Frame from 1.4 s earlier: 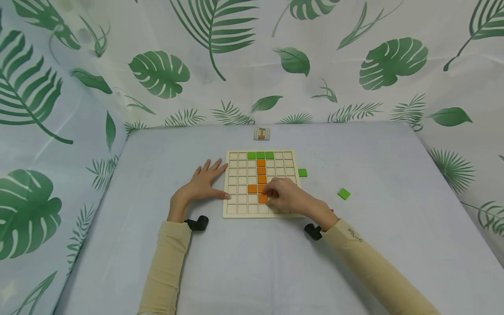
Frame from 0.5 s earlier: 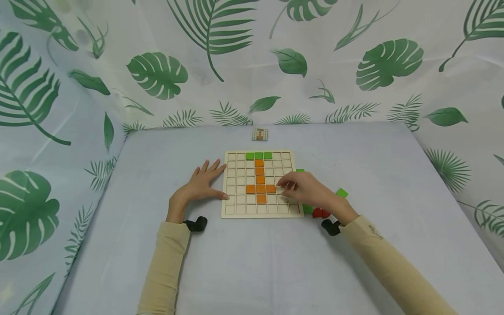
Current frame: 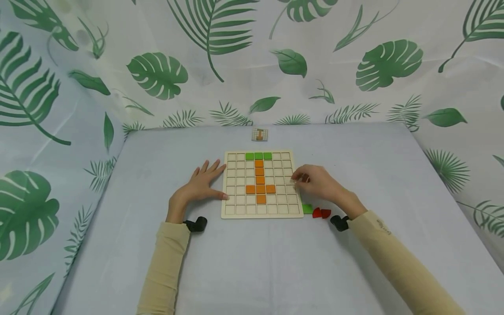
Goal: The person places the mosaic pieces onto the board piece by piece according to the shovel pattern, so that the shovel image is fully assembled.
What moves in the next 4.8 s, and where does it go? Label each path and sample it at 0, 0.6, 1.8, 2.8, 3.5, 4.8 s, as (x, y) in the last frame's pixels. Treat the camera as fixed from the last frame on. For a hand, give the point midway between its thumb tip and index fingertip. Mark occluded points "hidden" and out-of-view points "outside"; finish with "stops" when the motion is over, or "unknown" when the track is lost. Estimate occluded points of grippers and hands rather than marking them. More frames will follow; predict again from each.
green square tile: (300, 173) (300, 173) (302, 175) (302, 181) (291, 187) (274, 199)
right hand: (303, 182) (308, 172) (310, 172) (312, 180) (301, 186) (283, 198)

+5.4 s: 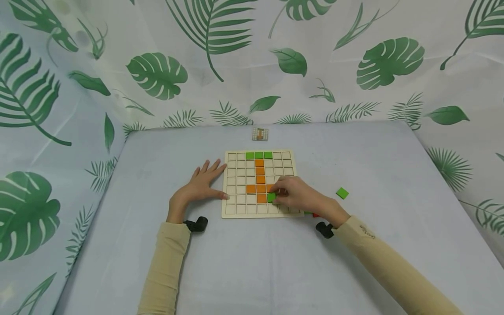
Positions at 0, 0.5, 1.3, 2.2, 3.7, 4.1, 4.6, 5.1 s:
right hand: (279, 198) (281, 199) (282, 198) (307, 204) (315, 204) (316, 200) (316, 200) (312, 201)

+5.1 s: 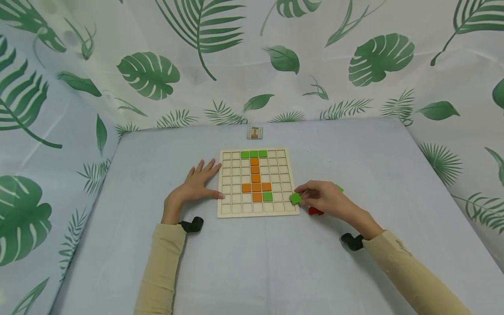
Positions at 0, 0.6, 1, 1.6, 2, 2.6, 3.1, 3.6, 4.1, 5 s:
green square tile: (295, 199) (285, 199) (276, 200) (267, 205) (262, 207) stops
right hand: (307, 198) (297, 198) (288, 201) (278, 205) (272, 207) (268, 207) (269, 206) (278, 206) (292, 198) (328, 185)

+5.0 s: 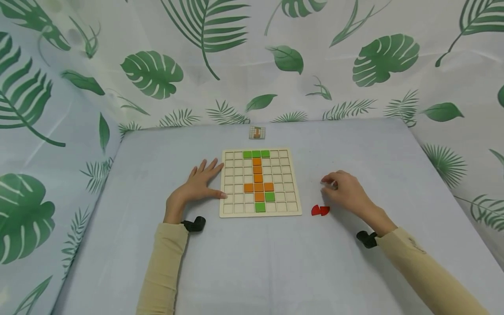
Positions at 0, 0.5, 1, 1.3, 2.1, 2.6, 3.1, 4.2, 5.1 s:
green square tile: (341, 187) (342, 186) (341, 188) (345, 188) (337, 189) (334, 190) (333, 188) (320, 184) (303, 189)
right hand: (331, 185) (344, 186) (345, 190) (349, 191) (346, 191) (342, 187) (342, 184) (329, 184) (314, 190)

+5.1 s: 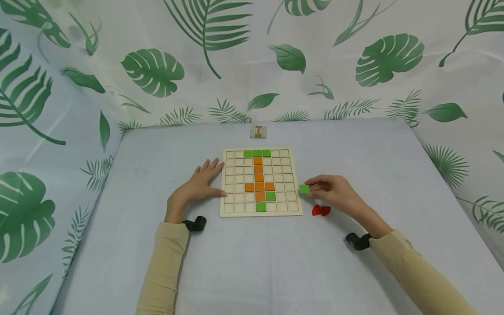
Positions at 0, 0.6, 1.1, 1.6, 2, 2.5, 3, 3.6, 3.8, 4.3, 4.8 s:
green square tile: (304, 189) (289, 190) (278, 194) (270, 197) (263, 198) (255, 195) (252, 196) stops
right hand: (315, 190) (301, 191) (290, 193) (281, 198) (274, 198) (265, 196) (261, 196) (260, 197) (259, 197) (267, 196) (286, 198)

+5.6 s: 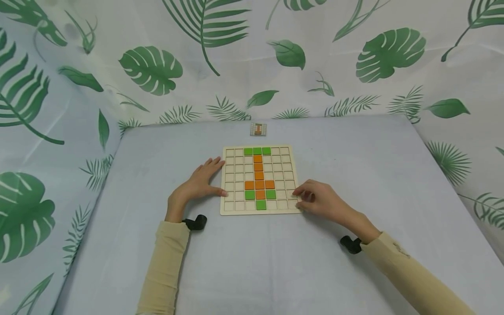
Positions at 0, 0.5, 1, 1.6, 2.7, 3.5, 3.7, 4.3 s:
red quarter-circle tile: (317, 205) (317, 205) (317, 205) (316, 207) (315, 202) (309, 197) (305, 196) (291, 194)
right hand: (304, 201) (312, 206) (320, 207) (324, 208) (321, 208) (312, 201) (308, 200) (296, 197)

